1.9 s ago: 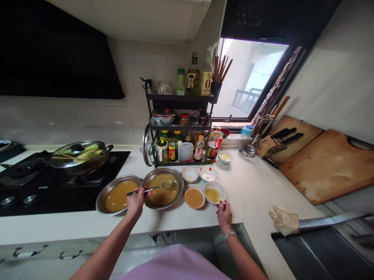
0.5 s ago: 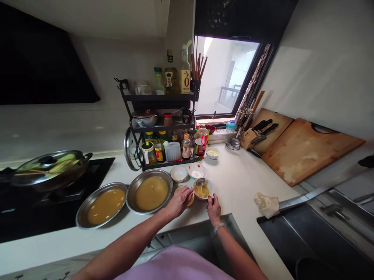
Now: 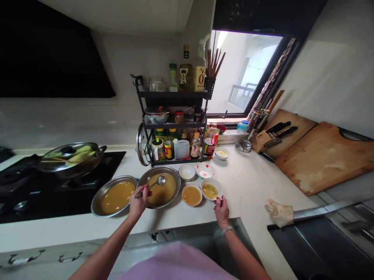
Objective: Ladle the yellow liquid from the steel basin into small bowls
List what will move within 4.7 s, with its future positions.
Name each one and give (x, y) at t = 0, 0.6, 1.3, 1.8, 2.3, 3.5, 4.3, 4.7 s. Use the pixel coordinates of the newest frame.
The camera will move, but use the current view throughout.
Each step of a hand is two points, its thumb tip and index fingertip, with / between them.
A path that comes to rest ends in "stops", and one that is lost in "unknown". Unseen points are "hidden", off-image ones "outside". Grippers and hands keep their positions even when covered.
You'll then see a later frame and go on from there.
small steel ladle: (153, 186) (151, 187) (169, 184) (199, 186) (179, 180) (155, 187) (199, 186) (199, 186)
left hand: (149, 187)/(150, 187) (140, 187)/(143, 187) (158, 182)/(160, 183) (193, 183)/(195, 185) (169, 181)/(173, 181) (143, 187)/(145, 187) (192, 183)/(194, 185) (191, 191)/(195, 190)

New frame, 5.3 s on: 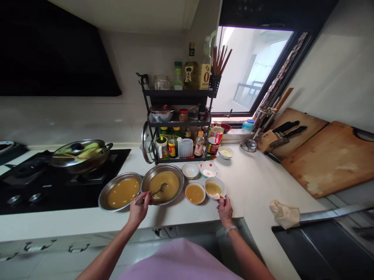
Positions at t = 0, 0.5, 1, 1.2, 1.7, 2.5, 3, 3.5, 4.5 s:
small steel ladle: (155, 193) (154, 190) (163, 185) (174, 184) (203, 185) (150, 187) (154, 190) (170, 189) (207, 188)
left hand: (150, 193)/(152, 193) (143, 188)/(145, 189) (152, 183)/(153, 184) (164, 181)/(166, 182) (198, 183)/(201, 185) (146, 189)/(147, 189) (144, 188)/(146, 189) unknown

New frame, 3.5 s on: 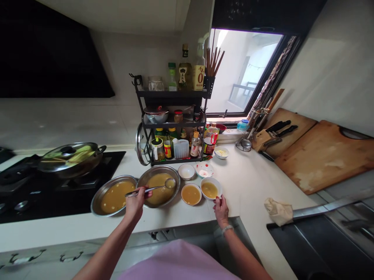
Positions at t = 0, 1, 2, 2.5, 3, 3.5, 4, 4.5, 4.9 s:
small steel ladle: (165, 191) (202, 188) (151, 194) (155, 190) (182, 183) (201, 188) (151, 188) (149, 192) (153, 189)

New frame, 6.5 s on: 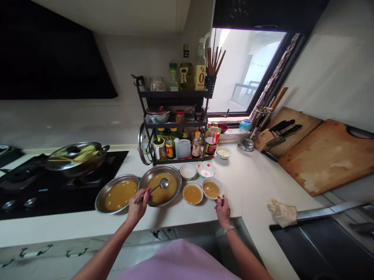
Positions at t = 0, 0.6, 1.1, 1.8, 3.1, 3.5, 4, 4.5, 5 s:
small steel ladle: (154, 188) (152, 191) (165, 186) (204, 187) (149, 192) (155, 188) (187, 182) (200, 184) (153, 192)
left hand: (149, 191)/(151, 191) (143, 191)/(146, 191) (153, 183)/(155, 185) (200, 189)/(204, 189) (139, 192)/(140, 192) (144, 187)/(146, 187) (178, 177)/(180, 179) (192, 190)/(196, 188) (149, 193)/(150, 193)

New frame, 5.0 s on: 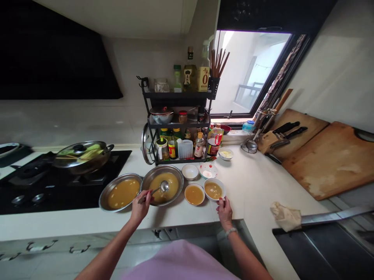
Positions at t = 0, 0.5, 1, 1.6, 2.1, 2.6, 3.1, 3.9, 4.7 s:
small steel ladle: (155, 191) (154, 189) (153, 188) (186, 182) (207, 187) (160, 190) (154, 192) (199, 185) (174, 191)
left hand: (152, 192)/(153, 192) (149, 187)/(151, 188) (143, 186)/(145, 187) (176, 178)/(178, 179) (202, 195)/(205, 194) (156, 190)/(158, 191) (144, 191)/(147, 191) (189, 180)/(193, 183) (178, 197)/(181, 198)
right hand: (221, 198)/(221, 195) (221, 198)/(221, 195) (220, 198)/(221, 195) (221, 198)/(220, 195) (221, 198)/(221, 194) (221, 198)/(221, 194) (221, 198)/(220, 195) (226, 199)/(226, 196) (199, 206)/(199, 192)

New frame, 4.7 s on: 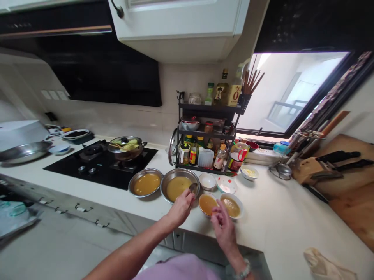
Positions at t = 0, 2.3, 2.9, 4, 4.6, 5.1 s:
small steel ladle: (191, 193) hidden (186, 176) (202, 183) (214, 182) (192, 183)
right hand: (213, 214)/(215, 201) (177, 181)/(172, 181) (191, 175)/(189, 176) (217, 182)/(216, 186) (220, 189)/(221, 188) (200, 192)/(197, 189)

